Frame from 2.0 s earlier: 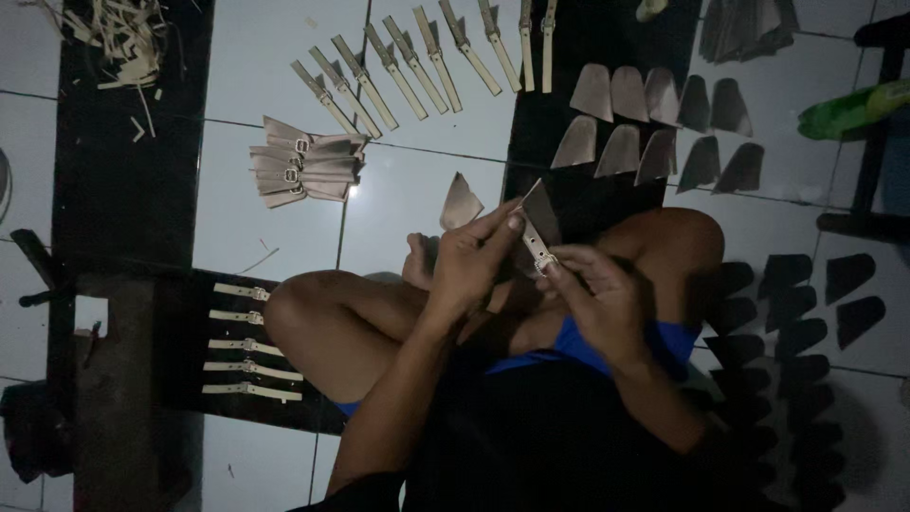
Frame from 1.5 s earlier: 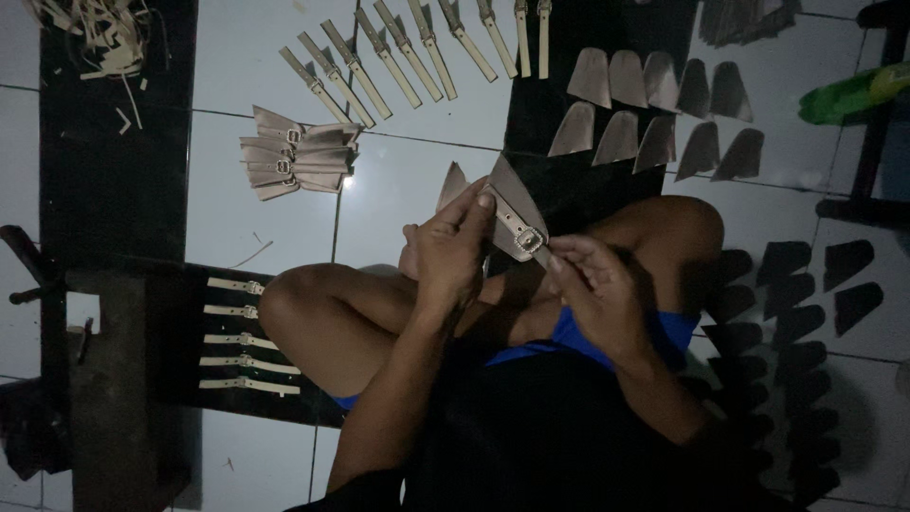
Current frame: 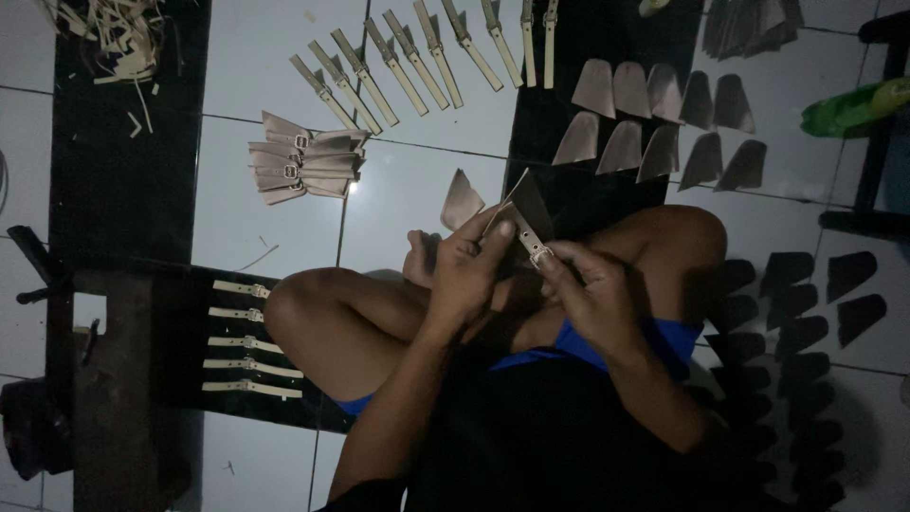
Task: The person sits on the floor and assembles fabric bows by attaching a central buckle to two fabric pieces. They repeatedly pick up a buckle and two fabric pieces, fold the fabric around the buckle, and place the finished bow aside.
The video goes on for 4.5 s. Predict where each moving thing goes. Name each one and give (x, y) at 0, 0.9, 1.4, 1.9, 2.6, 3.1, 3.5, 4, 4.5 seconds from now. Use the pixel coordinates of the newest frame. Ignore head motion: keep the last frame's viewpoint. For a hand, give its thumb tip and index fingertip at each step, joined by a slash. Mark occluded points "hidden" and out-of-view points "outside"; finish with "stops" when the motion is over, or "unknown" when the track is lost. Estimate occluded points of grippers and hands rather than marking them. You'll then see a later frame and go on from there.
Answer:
beige strap with metal buckle: (539, 255) (523, 243) (521, 244) (520, 238) (525, 254) (511, 270) (449, 249) (413, 223) (457, 213)
taupe fabric piece: (525, 213) (505, 209) (503, 210) (500, 203) (502, 223) (500, 254) (421, 240) (378, 222) (411, 215)
taupe fabric piece: (461, 201) (461, 201) (461, 201) (461, 201) (461, 201) (461, 201) (461, 201) (464, 179) (475, 154)
left hand: (507, 224)/(517, 205) (481, 209)/(489, 204) (475, 212)/(464, 192) (515, 240)/(490, 193) (505, 238)/(475, 196) (487, 255)/(485, 249) (397, 238)/(405, 234) (390, 228)/(394, 219) (445, 220)/(442, 207)
right hand: (543, 260)/(533, 253) (546, 262)/(539, 246) (543, 263)/(534, 245) (544, 260)/(537, 237) (528, 259)/(521, 253) (521, 278)/(525, 272) (537, 183)/(554, 185) (478, 222)/(486, 203) (527, 216)/(519, 194)

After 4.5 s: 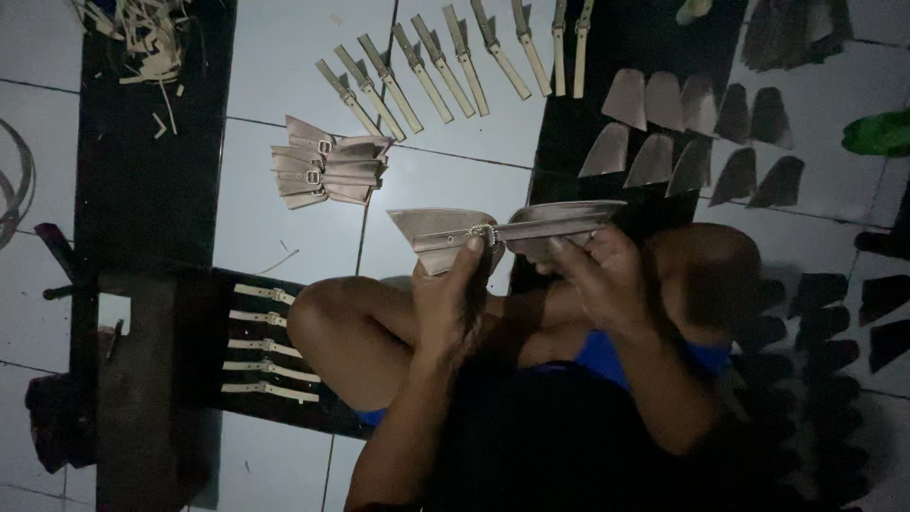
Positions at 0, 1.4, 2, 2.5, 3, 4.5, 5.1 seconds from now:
beige strap with metal buckle: (486, 235) (491, 243) (503, 250) (503, 263) (475, 253) (323, 220) (323, 220)
taupe fabric piece: (439, 236) (444, 241) (457, 244) (454, 254) (433, 247) (301, 218) (301, 218)
taupe fabric piece: (559, 228) (563, 250) (574, 251) (585, 259) (539, 243) (357, 221) (357, 221)
beige strap with metal buckle: (276, 294) (276, 294) (276, 294) (276, 294) (276, 294) (263, 258) (665, 290)
left hand: (474, 243)/(471, 228) (497, 249)/(486, 237) (504, 261)/(491, 243) (529, 263)/(520, 281) (496, 252)/(480, 250) (267, 260)/(255, 242) (588, 193)/(562, 174)
right hand: (558, 240)/(550, 216) (571, 255)/(543, 252) (585, 247)/(561, 242) (553, 263)/(554, 257) (567, 239)/(547, 248) (498, 261)/(501, 254) (680, 271)/(651, 258)

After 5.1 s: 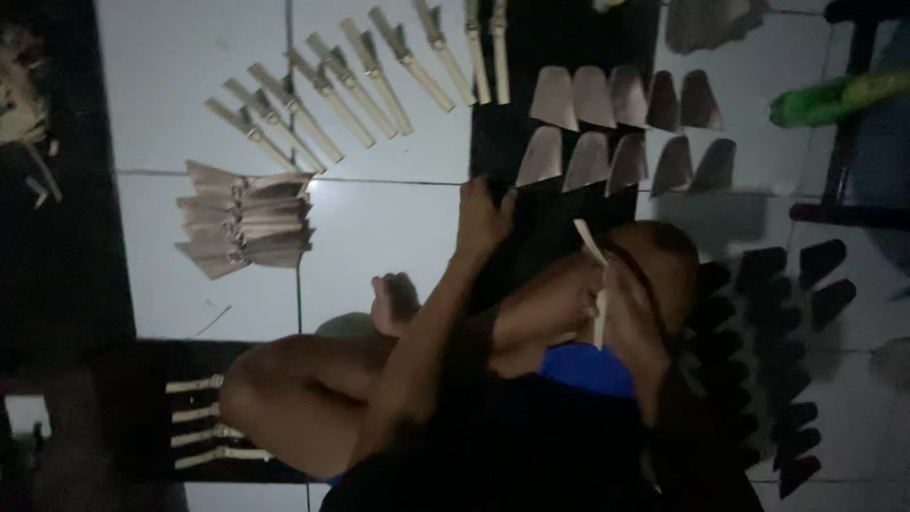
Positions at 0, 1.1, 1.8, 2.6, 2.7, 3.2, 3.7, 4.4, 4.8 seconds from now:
beige strap with metal buckle: (600, 282) (549, 306) (512, 354) (661, 282) (673, 278) (680, 259) (682, 274) (506, 309) (425, 364)
taupe fabric piece: (540, 158) (502, 271) (481, 263) (531, 224) stops
taupe fabric piece: (553, 97) (553, 97) (553, 97) (553, 97) (553, 97) (555, 84) (543, 98) (483, 259) (421, 300)
left hand: (515, 188)/(486, 171) (500, 285)/(499, 248) (463, 269)/(475, 241) (562, 162)/(565, 141) (557, 143)/(555, 107) (544, 143)/(566, 118) (563, 134)/(568, 118) (460, 255)/(463, 233) (396, 286)/(398, 254)
right hand: (611, 264)/(583, 252) (547, 287)/(535, 281) (521, 320)/(509, 306) (656, 298)/(640, 291) (670, 295)/(654, 288) (673, 279)/(657, 272) (671, 286)/(656, 279) (513, 297)/(502, 285) (456, 329)/(446, 315)

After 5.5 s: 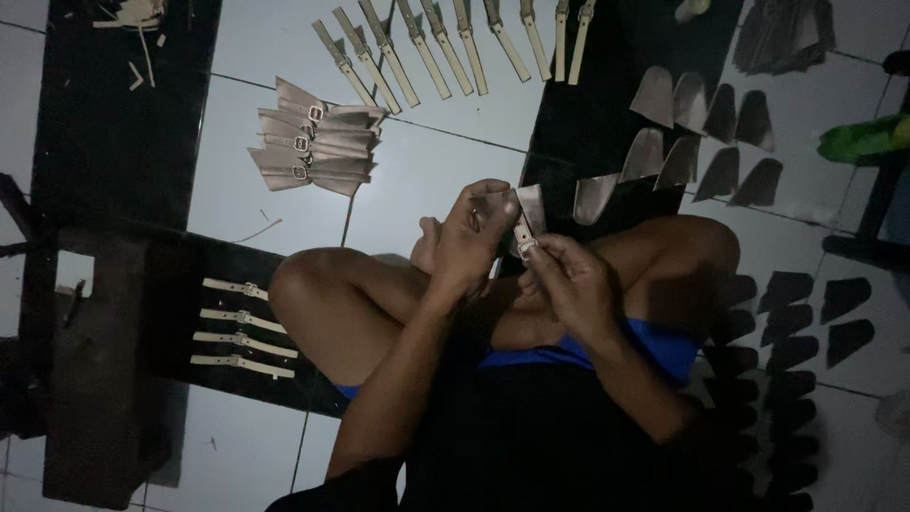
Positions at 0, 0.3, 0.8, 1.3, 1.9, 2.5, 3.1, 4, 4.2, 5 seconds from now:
beige strap with metal buckle: (528, 246) (525, 240) (523, 240) (522, 249) (519, 267) (454, 249) (480, 229) (494, 220) (498, 223) (501, 223)
taupe fabric piece: (593, 198) (593, 198) (593, 198) (593, 198) (593, 198) (586, 209) (547, 228) (552, 231) stops
taupe fabric piece: (515, 215) (516, 208) (514, 210) (515, 214) (511, 242) (433, 229) (446, 213) (460, 210) stops
left hand: (512, 204)/(507, 188) (503, 191)/(496, 179) (497, 194)/(492, 182) (499, 205)/(487, 191) (519, 234)/(517, 235) (430, 218)/(443, 216) (463, 218)/(473, 219) (494, 220)/(498, 218) (497, 219)/(500, 217) (505, 228)/(501, 208)
right hand: (534, 254)/(526, 246) (535, 258)/(537, 245) (536, 260)/(539, 247) (531, 264)/(534, 240) (525, 267)/(517, 256) (586, 212)/(592, 170) (566, 228)/(554, 219) (568, 240)/(569, 227) (578, 243)/(574, 227) (570, 247)/(566, 230)

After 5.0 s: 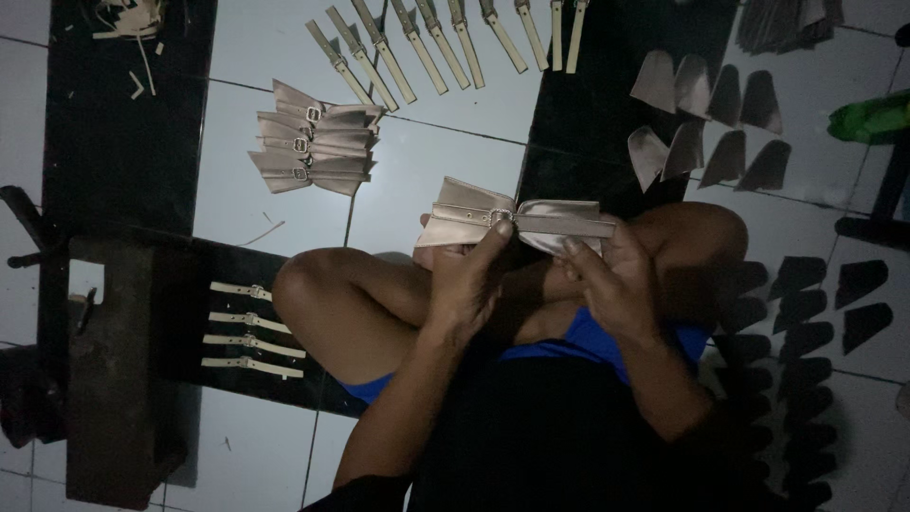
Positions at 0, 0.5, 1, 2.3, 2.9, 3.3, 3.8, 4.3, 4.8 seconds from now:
beige strap with metal buckle: (502, 220) (495, 224) (494, 224) (486, 207) (451, 195) (319, 172) (331, 196) stops
taupe fabric piece: (557, 226) (553, 229) (552, 231) (537, 236) (477, 236) (355, 152) (357, 192) stops
taupe fabric piece: (461, 213) (457, 218) (455, 216) (448, 177) (422, 156) (264, 183) (300, 200) stops
beige strap with metal buckle: (255, 292) (255, 292) (255, 292) (255, 292) (255, 292) (255, 292) (255, 292) (257, 284) (529, 261)
left hand: (504, 224)/(499, 205) (513, 225)/(504, 207) (512, 227)/(505, 203) (514, 223)/(487, 199) (455, 194)/(447, 180) (306, 184)/(317, 170) (240, 201)/(220, 178) (228, 268)/(211, 261) (520, 220)/(522, 187)
right hand: (571, 242)/(566, 225) (562, 245)/(558, 229) (564, 247)/(560, 225) (545, 260)/(542, 259) (524, 282)/(521, 237) (549, 287)/(544, 268) (488, 280)/(483, 258) (504, 287)/(502, 264) (513, 261)/(509, 231)

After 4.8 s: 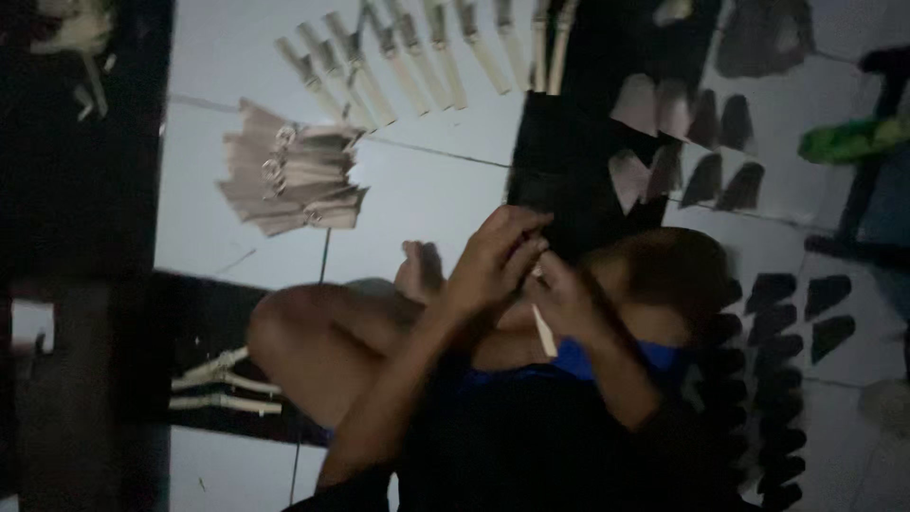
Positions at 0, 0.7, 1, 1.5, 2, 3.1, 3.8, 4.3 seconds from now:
beige strap with metal buckle: (537, 277) (628, 156) (569, 244) (548, 262) (536, 267) (527, 257) stops
taupe fabric piece: (634, 104) (615, 122) (571, 264) (518, 242) (543, 253) (534, 246) stops
left hand: (539, 242)/(543, 208) (537, 248)/(537, 224) (551, 268)/(544, 259) (509, 253)/(500, 224) (526, 244)/(521, 216) (519, 233)/(507, 212) (527, 243)/(509, 209) (539, 254)/(511, 209)
right hand: (522, 278)/(516, 246) (632, 154)/(641, 147) (586, 252)/(584, 234) (583, 269)/(570, 261) (566, 283)/(557, 266) (556, 292)/(561, 271) (559, 291)/(563, 275) (565, 289)/(567, 276)

